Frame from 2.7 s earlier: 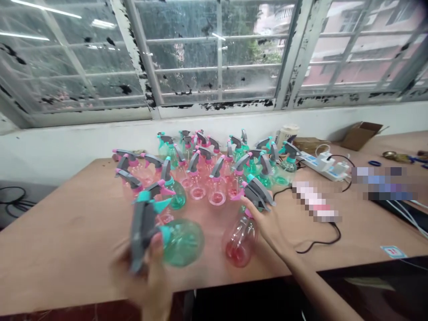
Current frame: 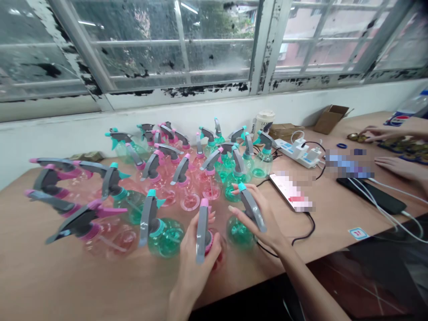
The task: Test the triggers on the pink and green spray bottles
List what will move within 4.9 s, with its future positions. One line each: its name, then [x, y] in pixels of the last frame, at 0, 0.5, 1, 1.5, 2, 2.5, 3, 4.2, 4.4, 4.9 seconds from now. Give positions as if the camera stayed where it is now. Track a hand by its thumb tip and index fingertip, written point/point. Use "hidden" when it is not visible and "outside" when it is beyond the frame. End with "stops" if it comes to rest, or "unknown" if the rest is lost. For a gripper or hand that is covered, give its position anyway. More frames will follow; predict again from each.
pink spray bottle with grey trigger head: [209, 243] [201, 214] [203, 210] stops
green spray bottle with grey trigger head: [242, 226] [245, 232] [246, 233] [249, 244] [243, 220] [240, 222] [234, 225] [235, 228] [236, 228] [239, 216]
left hand: [214, 232]/[207, 211] [210, 205]/[196, 190] [208, 270]/[202, 257] [213, 265]/[210, 262] [213, 248]/[210, 246] [213, 246]/[211, 242] [213, 246]/[212, 242] [213, 246]/[213, 244] [208, 246]/[205, 243] [214, 212]/[184, 197]
right hand: [233, 208]/[233, 196] [239, 220]/[234, 206] [239, 223]/[236, 210] [247, 220]/[239, 213] [237, 206]/[236, 196] [233, 203]/[233, 200] [228, 207]/[229, 200] [231, 211]/[233, 212] [229, 210]/[231, 211] [227, 205]/[233, 187]

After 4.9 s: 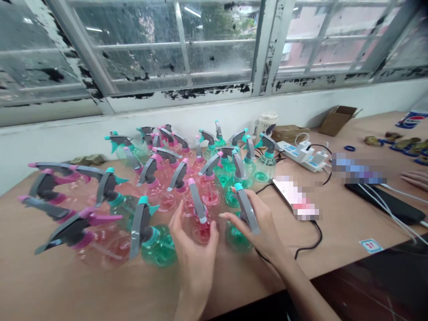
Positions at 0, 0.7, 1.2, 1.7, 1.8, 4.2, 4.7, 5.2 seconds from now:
pink spray bottle with grey trigger head: [201, 221] [207, 227] [207, 239] [211, 243] [214, 253] hidden hidden [213, 263]
green spray bottle with grey trigger head: [239, 227] [240, 215] [239, 208] stops
left hand: [213, 221]/[180, 205] [205, 215]/[205, 211] [204, 226]/[204, 207] [210, 233]/[214, 222] [218, 241]/[220, 225] unknown
right hand: [226, 215]/[233, 194] [233, 216]/[239, 205] [229, 217]/[242, 194] [240, 251]/[238, 234] [228, 251]/[226, 221] [218, 308]/[221, 232] [236, 270]/[236, 236] [257, 248]/[248, 253]

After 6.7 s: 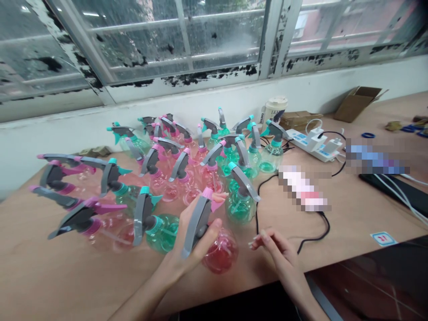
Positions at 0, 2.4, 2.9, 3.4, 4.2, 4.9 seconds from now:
green spray bottle with grey trigger head: [159, 229] [162, 232] [190, 252] [236, 277] [263, 252] [247, 254]
pink spray bottle with grey trigger head: [216, 243] [213, 209] stops
left hand: [220, 218]/[222, 201] [173, 238]/[154, 218] [201, 259]/[177, 240] [248, 277]/[234, 250] [252, 280]/[246, 238] [229, 253]/[237, 250]
right hand: [262, 234]/[257, 245] [204, 225]/[220, 191] [212, 260]/[223, 215] [216, 276]/[228, 238] [253, 232]/[251, 217] [246, 235]/[244, 216]

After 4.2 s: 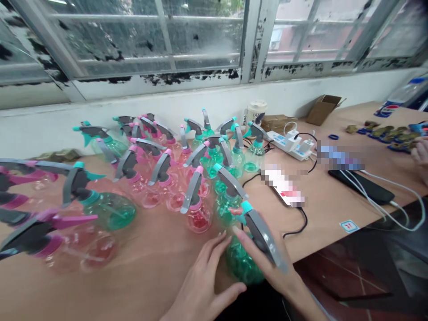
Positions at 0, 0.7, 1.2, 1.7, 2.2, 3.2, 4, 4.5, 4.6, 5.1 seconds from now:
green spray bottle with grey trigger head: [247, 252] [234, 255] [232, 263] [232, 259] [231, 258] [227, 257] [225, 257] [219, 259] stops
left hand: [240, 283]/[232, 239] [215, 257]/[224, 253] [216, 261]/[218, 262] [216, 262]/[216, 266] [216, 261]/[216, 265] [209, 262]/[217, 252] [203, 265]/[216, 251] stops
right hand: [238, 232]/[236, 217] [232, 237]/[229, 217] [229, 239]/[226, 224] [227, 243]/[225, 222] [225, 240]/[225, 221] [225, 240]/[223, 225] [222, 239]/[219, 218] [215, 237]/[217, 244] [212, 243]/[209, 232] [213, 243]/[209, 225]

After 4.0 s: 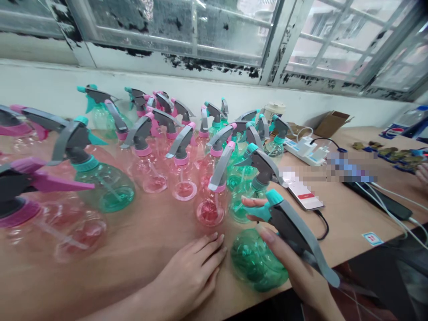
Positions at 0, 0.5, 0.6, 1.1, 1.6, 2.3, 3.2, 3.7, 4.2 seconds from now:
green spray bottle with grey trigger head: [263, 251] [259, 252] [257, 251] [257, 251] [225, 261] [183, 274] [171, 232] [168, 218] [168, 218]
left hand: [214, 265]/[229, 250] [216, 267]/[230, 251] [218, 268]/[229, 252] [217, 266]/[229, 249] [215, 271]/[229, 251] [190, 306]/[189, 251] unknown
right hand: [255, 229]/[249, 205] [248, 224]/[247, 235] [245, 231]/[239, 218] [245, 233]/[238, 210] unknown

